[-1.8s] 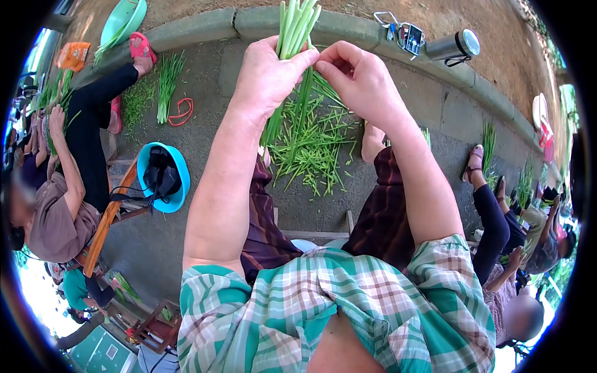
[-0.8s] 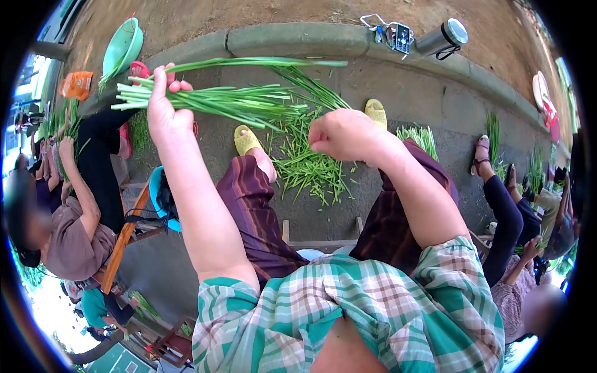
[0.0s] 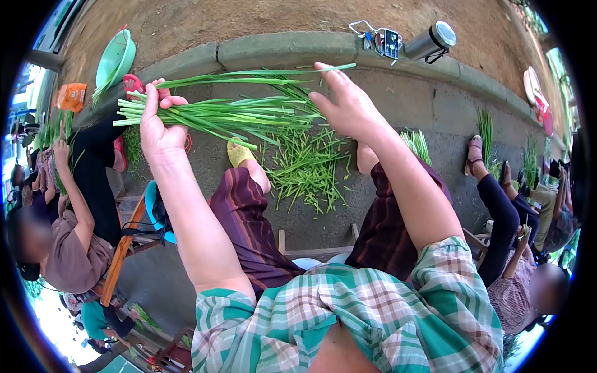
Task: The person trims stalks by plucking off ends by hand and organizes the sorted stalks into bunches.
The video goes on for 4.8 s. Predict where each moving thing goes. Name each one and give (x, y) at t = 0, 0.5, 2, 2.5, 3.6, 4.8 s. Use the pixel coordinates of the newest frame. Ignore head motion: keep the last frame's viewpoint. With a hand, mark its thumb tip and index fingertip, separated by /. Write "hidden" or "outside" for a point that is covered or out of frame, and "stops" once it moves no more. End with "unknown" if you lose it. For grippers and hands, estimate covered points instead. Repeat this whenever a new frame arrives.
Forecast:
bunch of green stalks: (213, 115) (210, 117) (187, 119) (207, 106) (210, 112) (235, 105)
long green stalk: hidden hidden hidden (299, 106) (302, 94) (262, 92)
left hand: (148, 86)/(153, 83) (146, 88)/(152, 84) (142, 93)/(150, 88) (221, 84)/(234, 86) (227, 93)/(237, 95) (237, 65)/(241, 65)
right hand: (316, 94)/(320, 67) (303, 101)/(304, 92) (316, 170)/(316, 167) (333, 128)/(335, 128) (325, 119)/(328, 120) (322, 63)/(314, 62)

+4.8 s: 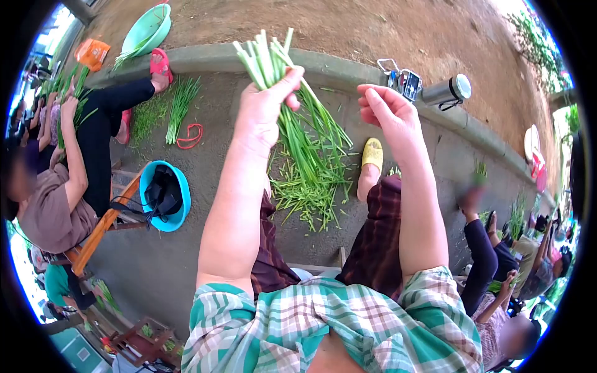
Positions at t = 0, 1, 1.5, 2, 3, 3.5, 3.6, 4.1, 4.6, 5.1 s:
bunch of green stalks: (285, 107) (293, 100) (282, 101) (278, 98) (239, 101) (238, 103) (236, 105) (235, 104) (262, 101) (263, 104)
long green stalk: (312, 103) (319, 96) (311, 108) (316, 101) (270, 75) (266, 76) (265, 78) hidden hidden hidden
left hand: (298, 72)/(298, 73) (308, 62)/(299, 64) (303, 67)/(293, 68) (298, 65)/(290, 67) (190, 61)/(192, 64) (179, 64)/(185, 66) (179, 64)/(184, 64) (192, 63)/(200, 63) (268, 81)/(281, 86) (277, 90)/(279, 91)
right hand: (370, 92)/(361, 89) (336, 120)/(337, 115) (332, 120)/(334, 114) (338, 116)/(342, 113) (339, 167)/(335, 164) (369, 134)/(373, 138) (367, 135)/(372, 140) (351, 167)/(353, 169) (341, 152)/(344, 151) (337, 151)/(341, 151)

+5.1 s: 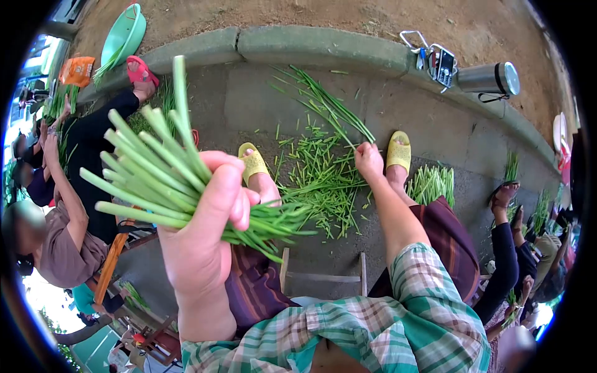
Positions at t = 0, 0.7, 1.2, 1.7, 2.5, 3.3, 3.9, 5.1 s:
bunch of green stalks: (201, 200) (229, 182) (193, 178) (215, 163) (193, 155) (192, 171) (193, 172) (176, 158)
long green stalk: (325, 112) (191, 107) (272, 138) (278, 123) (255, 106) (226, 106) (216, 109) (200, 97)
left hand: (221, 163)/(231, 153) (283, 176)/(297, 154) (175, 116)/(182, 111) (200, 89)/(203, 90) (171, 88)/(172, 91) (110, 116)/(122, 112) (105, 123)/(116, 114) (100, 122)/(111, 116)
right hand: (356, 151)/(360, 151) (365, 169)/(361, 153) unknown

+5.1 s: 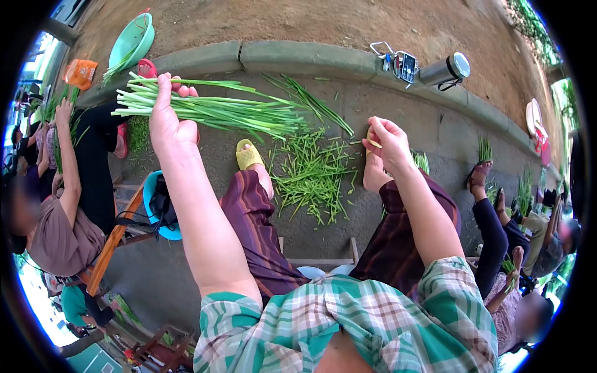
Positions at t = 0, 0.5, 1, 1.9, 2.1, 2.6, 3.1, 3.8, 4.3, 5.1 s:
bunch of green stalks: (213, 111) (242, 118) (274, 103) (257, 108) (260, 124) (264, 105) (240, 104) (282, 102) (280, 92) (259, 102)
long green stalk: hidden hidden (309, 102) (305, 86) (290, 76) (282, 80) (270, 85) (321, 83) (318, 78) (286, 58)
left hand: (161, 74)/(166, 76) (222, 68)/(227, 70) (276, 94)/(281, 102) (284, 115)/(278, 99) (282, 121)/(291, 100) (288, 97)/(288, 83) (251, 62)/(247, 64) (294, 62)/(289, 63) (297, 61)/(293, 61) (238, 53)/(242, 56)
right hand: (373, 119)/(369, 122) (332, 171)/(334, 171) (328, 123)/(329, 124) (313, 107)/(313, 110) (314, 100)/(311, 100) (337, 119)/(334, 120) (331, 111)/(324, 112) (326, 101)/(315, 97) (323, 98)/(310, 102) (338, 97)/(327, 100)

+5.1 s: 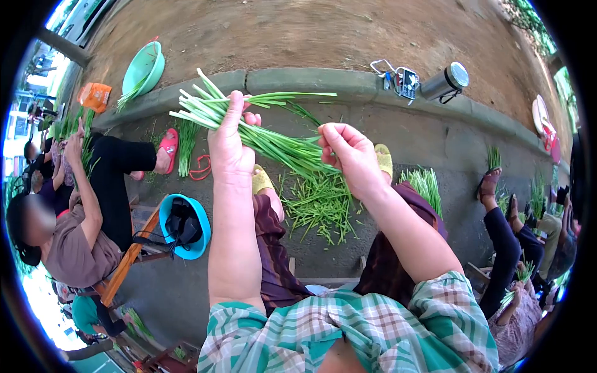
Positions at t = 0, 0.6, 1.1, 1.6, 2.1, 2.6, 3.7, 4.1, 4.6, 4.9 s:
bunch of green stalks: (257, 138) (259, 139) (264, 139) (272, 142) (274, 134) (278, 140) (264, 136) (282, 146) (287, 148) (283, 152)
few long green stalks: (303, 113) (303, 113) (303, 113) (327, 121) (322, 115) (323, 113) (295, 146) (316, 161) (311, 164) (307, 166)
left hand: (234, 95)/(239, 97) (241, 97)/(245, 98) (280, 106)/(273, 105) (287, 128)/(289, 128) (292, 132)/(284, 137) (298, 145)/(294, 135) (283, 115)/(278, 117) (288, 108)/(285, 112) (298, 112)/(293, 115) (294, 113)/(287, 116)
right hand: (329, 128)/(320, 131) (294, 209)/(295, 209) (323, 210)/(329, 210) (351, 158)/(354, 157) (350, 150)/(355, 146) (336, 149)/(337, 149) (346, 106)/(333, 113) (315, 137)/(312, 130) (320, 141)/(318, 133) (319, 139)/(317, 133)

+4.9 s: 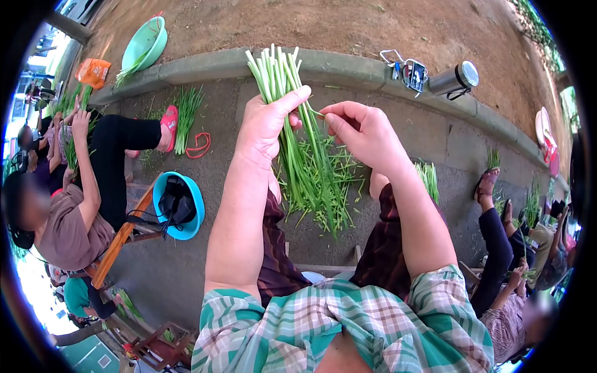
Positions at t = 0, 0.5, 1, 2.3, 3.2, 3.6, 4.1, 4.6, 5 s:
bunch of green stalks: (292, 131) (289, 132) (296, 133) (287, 128) (296, 123) (302, 125) (280, 119) (248, 103) (241, 101)
few long green stalks: (317, 147) (311, 148) (319, 152) (307, 111) (311, 102) (321, 117) (294, 105) hidden hidden
left hand: (307, 90)/(299, 93) (299, 90)/(293, 95) (312, 95)/(305, 98) (294, 81)/(287, 88) (298, 77)/(299, 78) (307, 83)/(311, 85) (261, 70)/(270, 68) (170, 81)/(175, 71) (149, 94)/(151, 84)
right hand: (332, 120)/(329, 114) (329, 117)/(321, 119) (325, 121)/(327, 120) (316, 121)/(319, 109) (318, 119)/(321, 108) (324, 109)/(323, 101) (352, 88)/(343, 90) (385, 78)/(371, 80) (374, 106)/(367, 108)

